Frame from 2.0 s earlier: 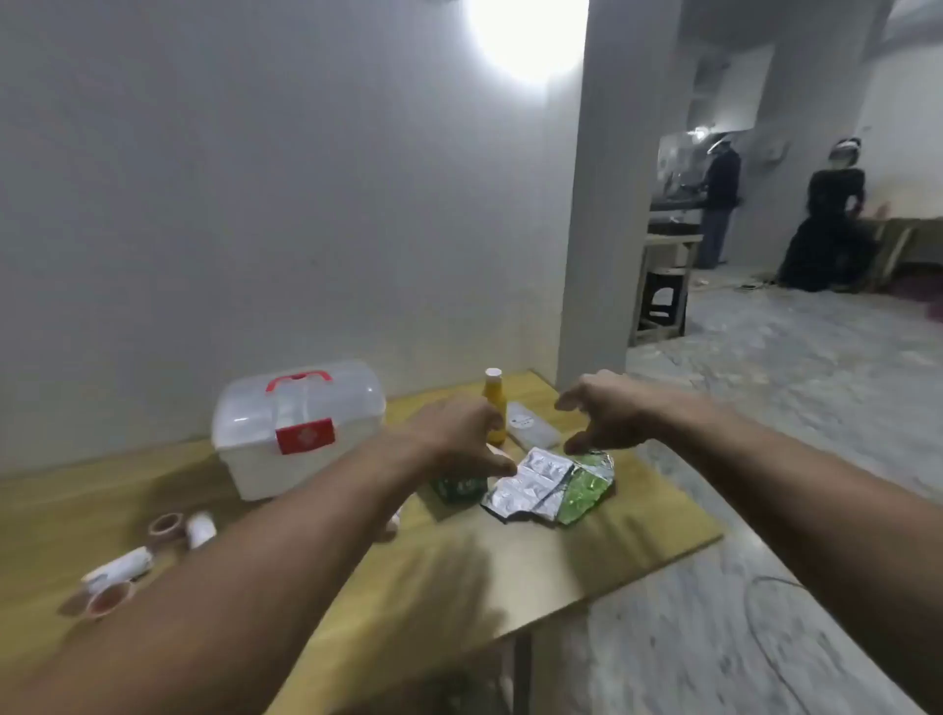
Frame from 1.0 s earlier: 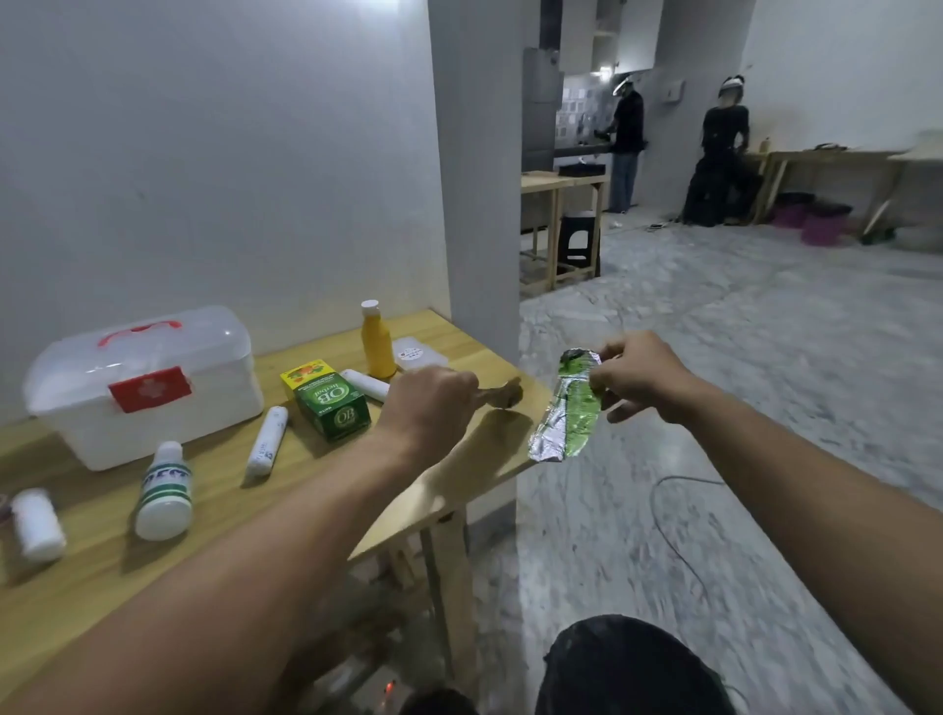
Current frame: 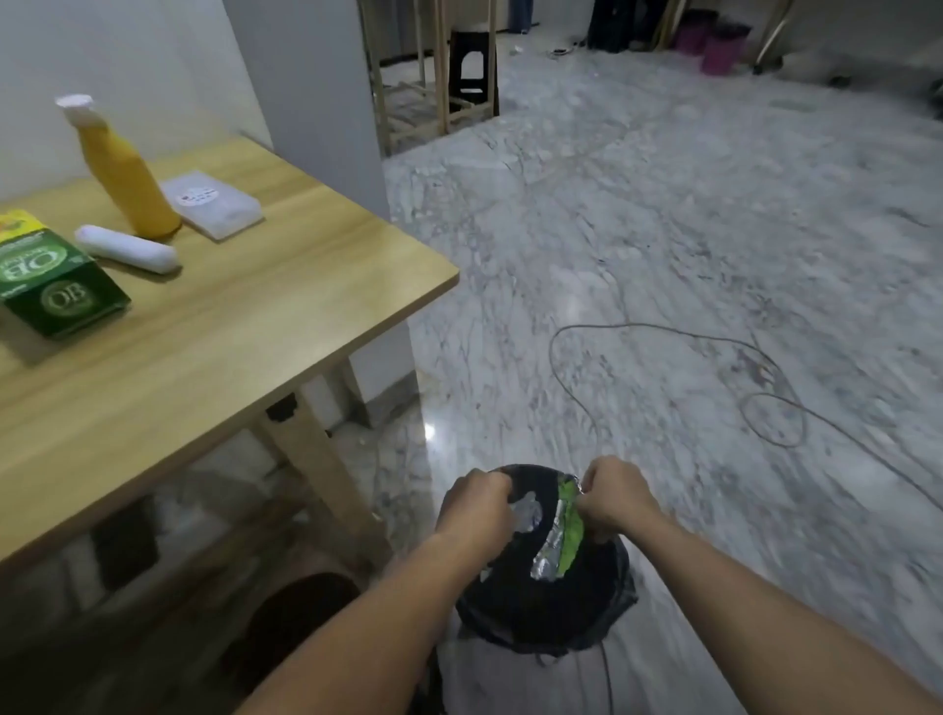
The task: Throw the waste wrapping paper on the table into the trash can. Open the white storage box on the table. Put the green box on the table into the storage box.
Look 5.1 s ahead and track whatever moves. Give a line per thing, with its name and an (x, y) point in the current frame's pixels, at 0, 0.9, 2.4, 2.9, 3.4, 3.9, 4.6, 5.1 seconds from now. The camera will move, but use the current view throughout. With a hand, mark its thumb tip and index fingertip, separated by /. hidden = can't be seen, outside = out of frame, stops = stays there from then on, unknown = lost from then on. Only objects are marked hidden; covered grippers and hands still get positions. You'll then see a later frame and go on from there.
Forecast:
green and yellow carton: (47, 277) (47, 277) (47, 277) (47, 277) (47, 277) (47, 277) (47, 277) (18, 273)
left hand: (499, 508)/(501, 509) (229, 287)/(220, 260) outside outside outside outside outside outside
right hand: (595, 506)/(590, 506) (308, 231)/(304, 204) outside outside outside outside outside outside

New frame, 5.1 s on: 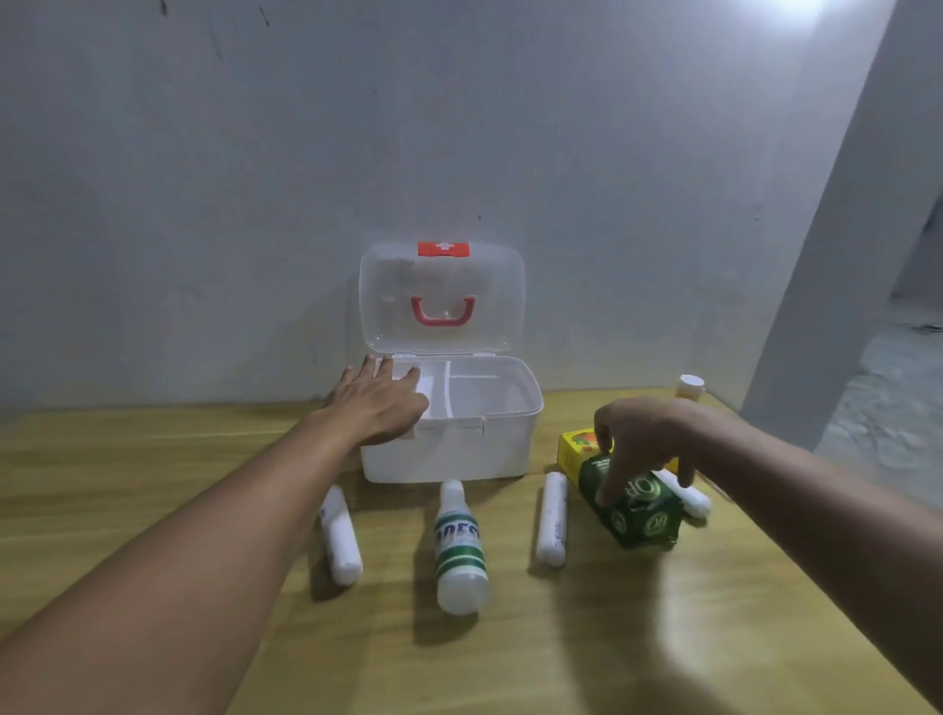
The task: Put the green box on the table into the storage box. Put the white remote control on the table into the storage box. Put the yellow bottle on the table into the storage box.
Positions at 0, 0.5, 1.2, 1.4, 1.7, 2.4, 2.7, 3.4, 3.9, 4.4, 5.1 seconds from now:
green and yellow carton: (620, 488) (560, 355) (481, 416) (475, 415) (488, 416) stops
flat white remote-like case: (727, 467) (727, 467) (727, 467) (727, 467) (726, 467) (724, 465) (737, 433) (510, 386) (473, 410) stops
yellow bottle with white cap: (687, 401) (687, 401) (687, 401) (687, 401) (687, 401) (687, 401) (687, 401) (687, 401) (687, 401) (687, 401) (663, 397)
left hand: (412, 395)/(415, 358) (423, 407)/(426, 374) (428, 404)/(428, 373) (428, 405)/(427, 374) (427, 404)/(426, 372) (476, 402)/(469, 382) (478, 403)/(470, 380) (423, 394)/(412, 372) (436, 384)/(433, 371) (444, 380)/(433, 360) (454, 373)/(449, 389)
right hand: (603, 510)/(613, 455) (560, 345)/(556, 318) (500, 415)/(503, 396) (494, 417)/(494, 404) (519, 378)/(501, 377) (734, 503)/(752, 494) (757, 460)/(771, 460) (554, 385)/(530, 363) (470, 431)/(459, 398) (624, 374)/(612, 363) (653, 369)/(658, 341)

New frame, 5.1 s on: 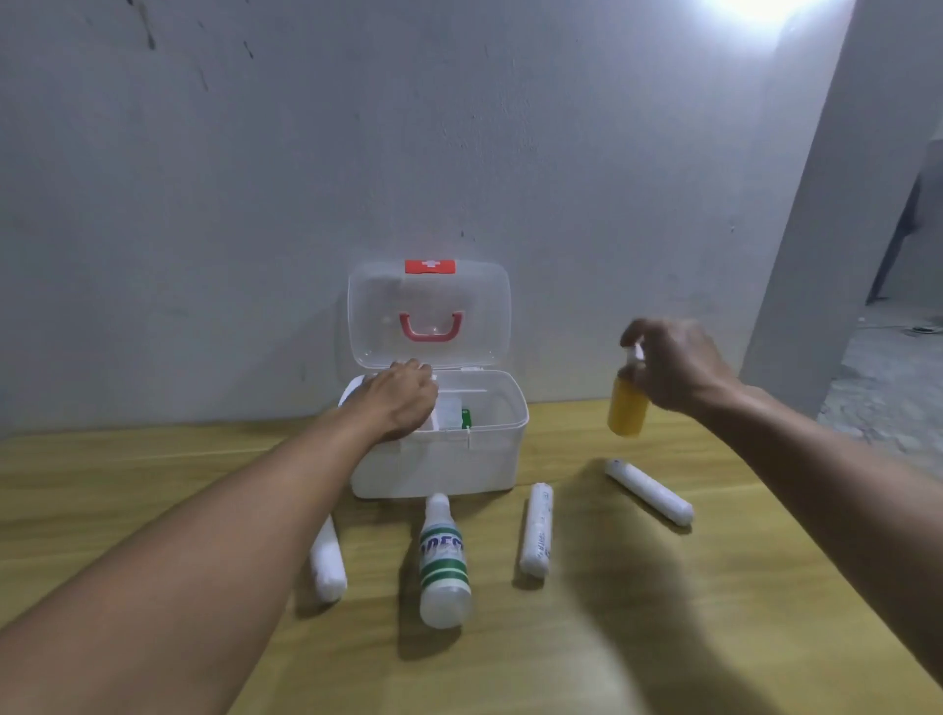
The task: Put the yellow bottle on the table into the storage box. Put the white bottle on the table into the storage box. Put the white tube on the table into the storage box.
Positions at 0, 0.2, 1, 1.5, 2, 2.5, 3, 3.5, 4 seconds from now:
yellow bottle with white cap: (629, 395) (533, 355) (450, 415) stops
white bottle with green label: (442, 563) (442, 563) (442, 563) (487, 457) (484, 399) (491, 406) (491, 406) (491, 406) hidden
white tube-shaped roll: (536, 529) (536, 529) (536, 529) (536, 529) (536, 529) (536, 529) (620, 488) (519, 370) (483, 383)
white tube-shaped roll: (648, 491) (648, 491) (648, 491) (648, 491) (652, 496) (655, 501) (659, 506) (538, 358) (517, 375)
left hand: (426, 377)/(423, 394) (413, 391)/(413, 378) (400, 405)/(401, 374) stops
right hand: (622, 367)/(626, 339) (530, 323)/(547, 289) (428, 466)/(461, 464) (472, 437)/(479, 379) (468, 398)/(469, 369) (541, 463)/(549, 475) (584, 468)/(606, 456) (499, 342)/(502, 299) (463, 380)/(486, 351)

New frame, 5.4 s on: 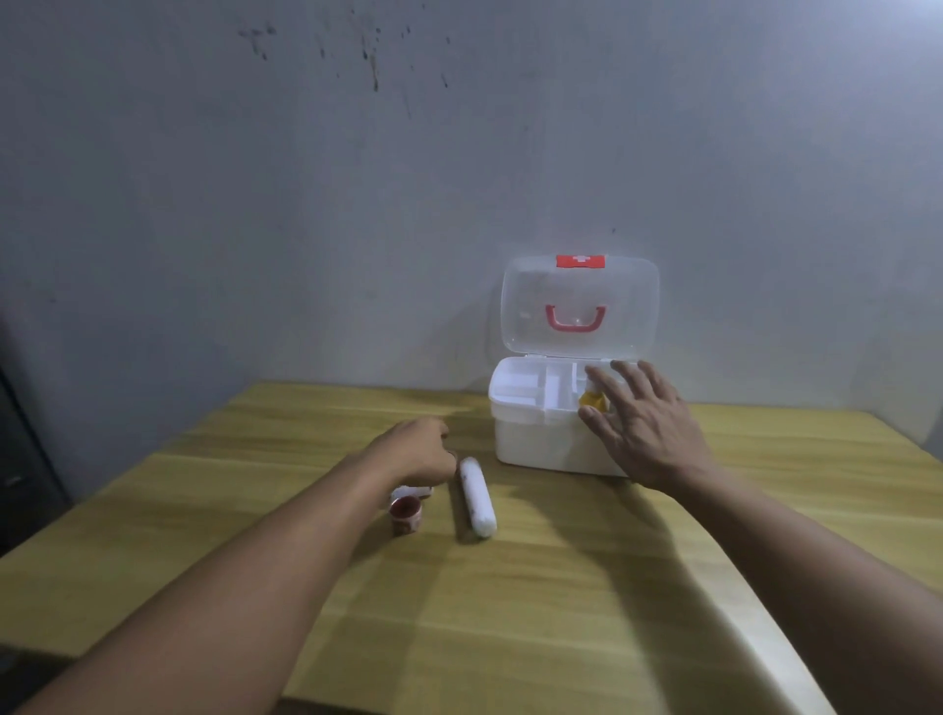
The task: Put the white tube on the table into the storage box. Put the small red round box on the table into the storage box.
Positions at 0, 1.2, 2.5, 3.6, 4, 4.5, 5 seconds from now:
white tube-shaped roll: (476, 497) (476, 497) (476, 497) (476, 497) (484, 497) (524, 341) (558, 348)
short white tube-shaped roll: (411, 491) (411, 491) (411, 491) (424, 481) (453, 451) (490, 414) (525, 377)
small red tape roll: (405, 512) (450, 453) (529, 397) stops
small red tape roll: hidden (448, 446) (511, 387) stops
left hand: (446, 468)/(445, 433) (454, 461)/(453, 460) (514, 392)/(530, 383) (429, 482)/(422, 481) (499, 496)/(465, 488) (503, 358)/(498, 365) (550, 358)/(534, 356)

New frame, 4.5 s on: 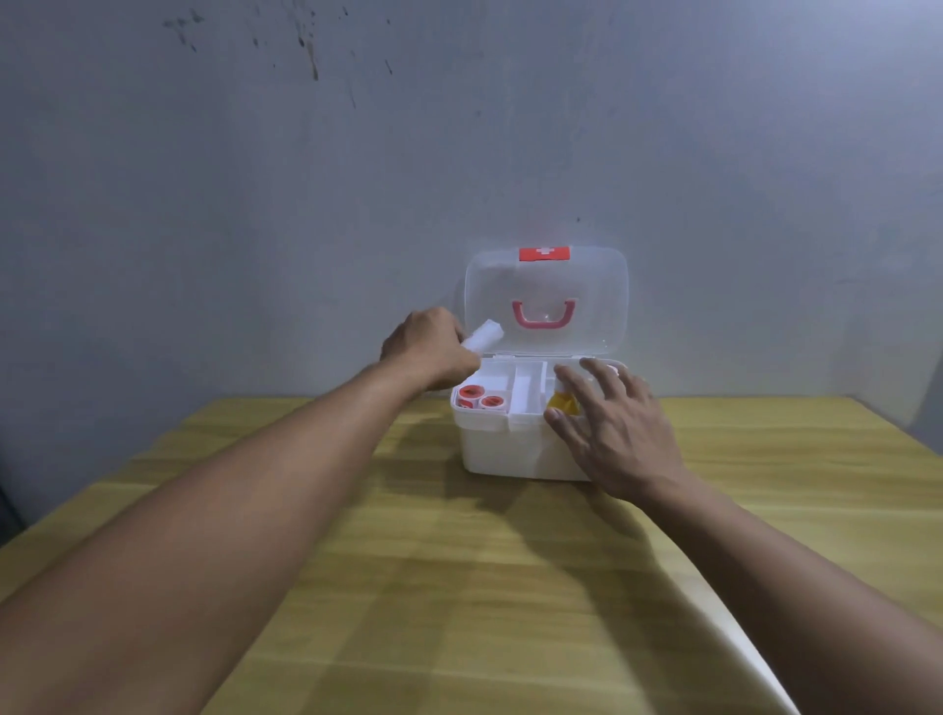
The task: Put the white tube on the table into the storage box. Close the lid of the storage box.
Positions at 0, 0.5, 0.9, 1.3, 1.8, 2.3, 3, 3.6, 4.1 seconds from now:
white first aid box with red latch: (541, 388) (541, 388) (541, 388) (541, 388) (543, 390) (538, 405) (542, 410) (540, 401) (536, 387)
white tube-shaped roll: (476, 342) (512, 350) hidden hidden hidden hidden hidden hidden hidden
short white tube-shaped roll: (454, 420) (490, 380) hidden hidden hidden hidden hidden hidden hidden
left hand: (461, 361)/(457, 368) (515, 358)/(496, 357) (532, 365)/(530, 359) (533, 375)/(532, 362) (530, 383)/(528, 363) (447, 344)/(451, 336) (529, 427)/(512, 360) (525, 415)/(510, 354) (522, 399)/(511, 342)
right hand: (551, 408)/(563, 373) (552, 408)/(563, 376) (550, 406)/(560, 374) (570, 293)/(580, 262) (545, 251)/(548, 237) (548, 367)/(552, 356) (567, 427)/(571, 354) (561, 412)/(568, 346) (557, 395)/(565, 336)

